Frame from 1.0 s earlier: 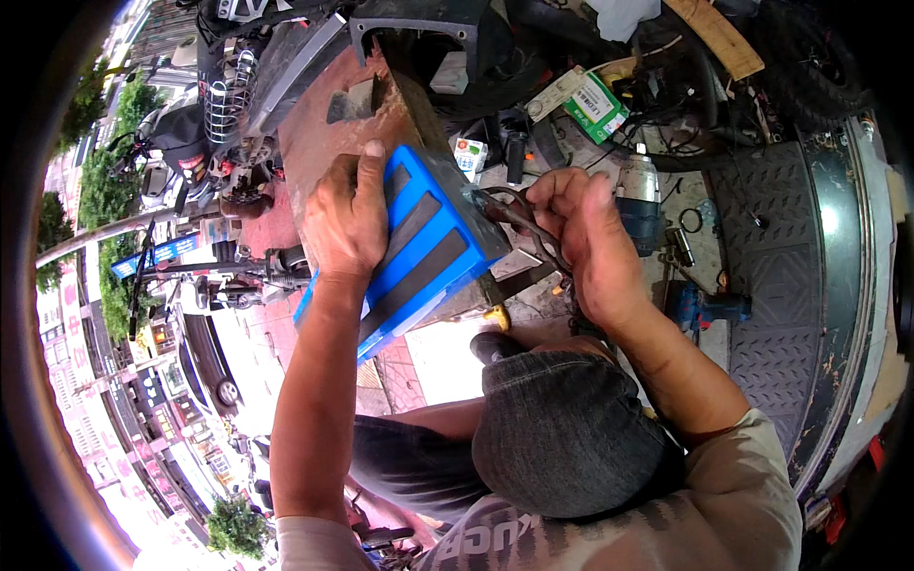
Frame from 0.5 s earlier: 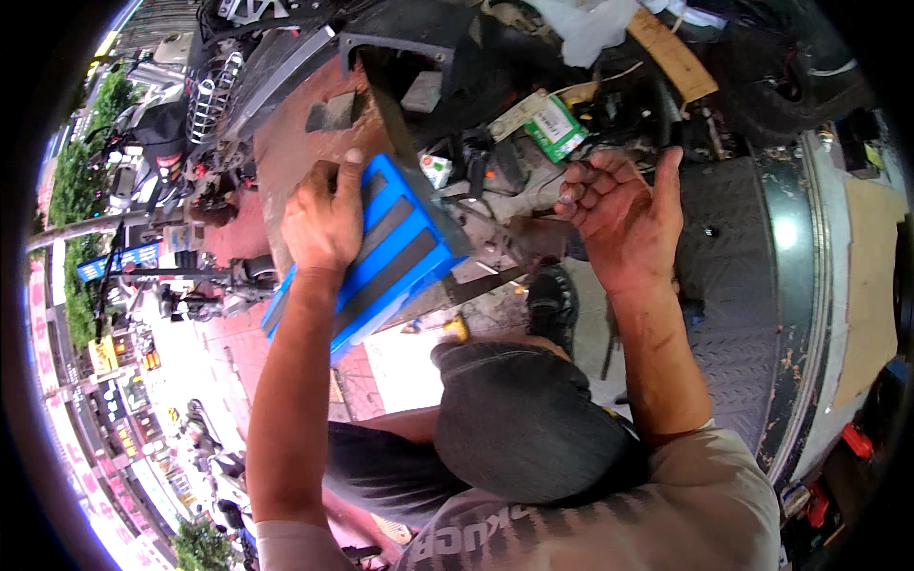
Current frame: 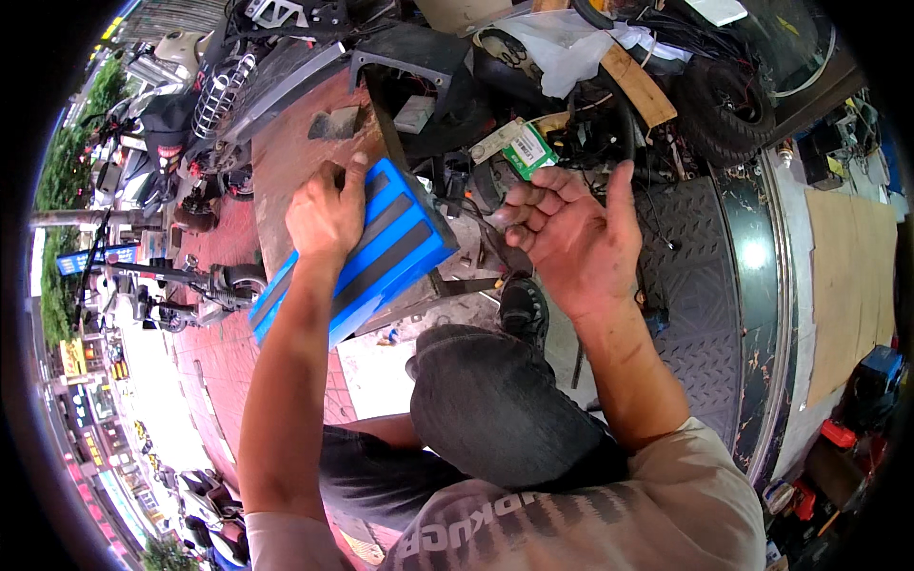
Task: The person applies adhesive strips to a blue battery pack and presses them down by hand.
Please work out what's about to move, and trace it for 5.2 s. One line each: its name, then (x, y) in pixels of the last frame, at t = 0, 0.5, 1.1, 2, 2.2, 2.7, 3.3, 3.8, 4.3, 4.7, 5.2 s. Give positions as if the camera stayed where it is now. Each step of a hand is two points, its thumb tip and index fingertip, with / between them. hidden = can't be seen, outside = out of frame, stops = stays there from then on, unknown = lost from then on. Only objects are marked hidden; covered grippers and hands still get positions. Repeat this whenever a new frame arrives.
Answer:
blue battery pack with dark strips: (363, 256) (360, 254) (365, 253) (367, 256) (368, 250) (364, 252) (364, 248) (360, 262) (347, 275) (355, 272) (327, 291)
blue cordless impact driver: (653, 317) (653, 317) (653, 317) (653, 317) (653, 317) (653, 317) (612, 333) (670, 288) (694, 299) hidden hidden
left hand: (360, 155)/(339, 177) (356, 160)/(337, 180) (363, 159)/(345, 181) (353, 158)/(334, 173) (351, 154)/(334, 167) (344, 156)/(329, 166) (351, 157)/(337, 170) (362, 159)/(346, 181) (319, 161)/(322, 169) (291, 257)/(271, 253) (268, 269)/(249, 258)
right hand: (634, 168)/(540, 179) (493, 81)/(440, 130) (472, 119)/(419, 148) (736, 226)/(648, 197) (730, 260)/(682, 254) (669, 337)/(690, 306) (633, 329)/(629, 306) (686, 305)/(695, 285) (704, 265)/(728, 251) (603, 150)/(623, 67) (314, 287)/(298, 233)

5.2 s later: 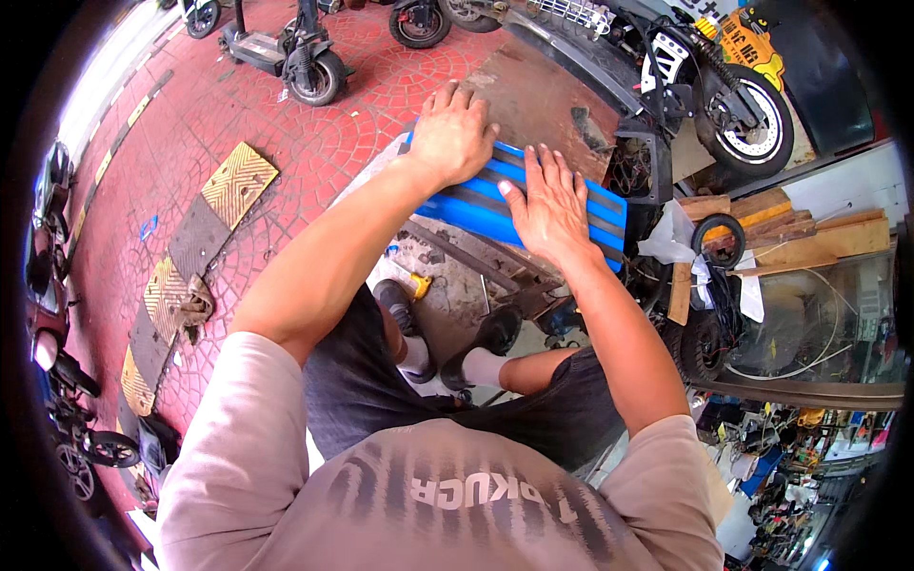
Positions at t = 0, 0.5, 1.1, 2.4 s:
blue battery pack with dark strips: (503, 194) (505, 198) (530, 201) (574, 131)
left hand: (494, 128)/(483, 99) (462, 201)/(487, 140) (492, 235)/(552, 162) (537, 166)/(553, 126)
right hand: (507, 183)/(537, 147) (508, 190)/(539, 152) (517, 252)/(507, 255) (676, 170)/(643, 170)

